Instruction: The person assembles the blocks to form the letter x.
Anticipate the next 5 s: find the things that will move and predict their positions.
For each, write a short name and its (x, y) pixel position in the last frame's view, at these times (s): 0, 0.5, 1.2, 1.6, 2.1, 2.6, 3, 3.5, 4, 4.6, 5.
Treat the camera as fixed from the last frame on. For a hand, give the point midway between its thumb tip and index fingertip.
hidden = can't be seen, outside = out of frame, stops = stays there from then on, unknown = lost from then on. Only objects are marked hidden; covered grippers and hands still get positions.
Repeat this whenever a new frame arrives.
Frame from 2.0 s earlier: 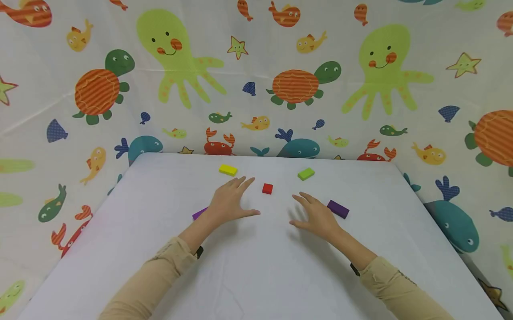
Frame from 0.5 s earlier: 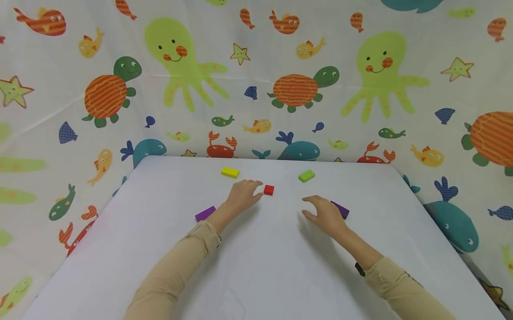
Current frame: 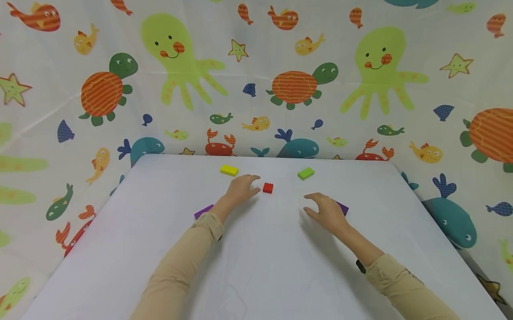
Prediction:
red cube block: (268, 188) (268, 188) (268, 188) (269, 188) (269, 186) (264, 190) (261, 194) (261, 197) (263, 197) stops
left hand: (256, 185) (263, 184) (265, 187) (265, 188) (265, 187) (259, 189) (258, 194) (258, 199) (260, 200) stops

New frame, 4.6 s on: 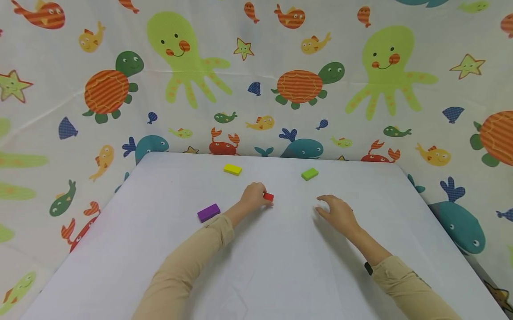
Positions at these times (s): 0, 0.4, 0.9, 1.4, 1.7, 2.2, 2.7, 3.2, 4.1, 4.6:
dark purple rectangular block: (350, 208) (350, 208) (350, 208) (350, 208) (350, 208) (350, 208) (350, 208) (350, 208) (339, 213) (339, 212)
left hand: (265, 200) (265, 202) (266, 203) (266, 202) (265, 198) (259, 207) (261, 214) (261, 212) (263, 214) (262, 217)
right hand: (314, 204) (313, 203) (314, 205) (318, 206) (321, 205) (322, 206) (328, 206) (333, 207) (338, 211) (337, 211)

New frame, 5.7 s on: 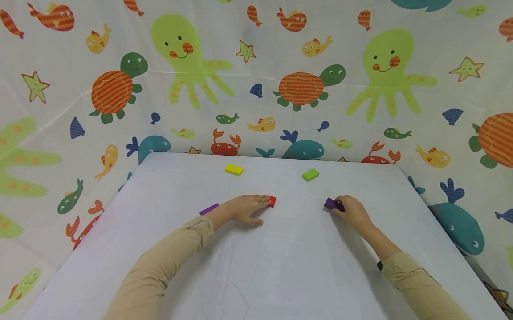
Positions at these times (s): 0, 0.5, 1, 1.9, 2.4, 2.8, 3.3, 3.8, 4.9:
dark purple rectangular block: (334, 204) (323, 204) (310, 203) (293, 200) (286, 203) (284, 203) stops
right hand: (331, 207) (319, 205) (307, 205) (288, 202) (282, 204) (280, 205) stops

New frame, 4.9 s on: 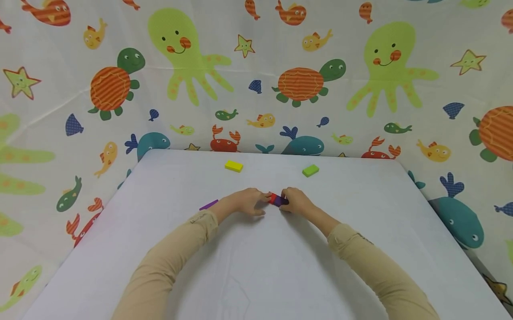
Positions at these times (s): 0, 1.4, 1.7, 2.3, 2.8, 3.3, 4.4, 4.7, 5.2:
bright purple rectangular block: (208, 205) (208, 205) (208, 205) (208, 205) (208, 205) (208, 205) (212, 209) (213, 210) (219, 211)
left hand: (264, 207) (264, 205) (264, 202) (260, 203) (245, 202) (224, 203) (205, 210) (205, 210) (211, 211)

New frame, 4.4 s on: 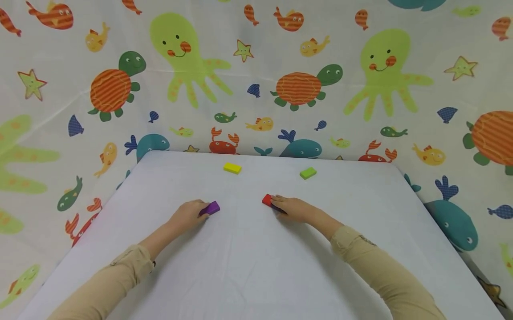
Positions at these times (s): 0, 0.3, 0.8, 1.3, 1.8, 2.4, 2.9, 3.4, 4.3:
bright purple rectangular block: (210, 209) (211, 210) (216, 210) (230, 209) (240, 210) (248, 209) (253, 208) (260, 208) (263, 208)
left hand: (203, 210) (203, 211) (209, 211) (225, 212) (236, 215) (244, 215) (250, 213) (255, 214) (260, 215)

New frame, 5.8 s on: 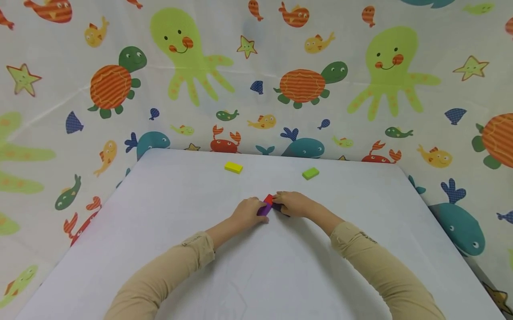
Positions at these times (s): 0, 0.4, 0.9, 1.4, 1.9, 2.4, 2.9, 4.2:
left hand: (263, 215) (264, 215) (265, 210) (274, 212) (275, 214) (274, 216) stops
right hand: (273, 205) (273, 205) (276, 203) (281, 197) (286, 193) (288, 188) (296, 177) (308, 168)

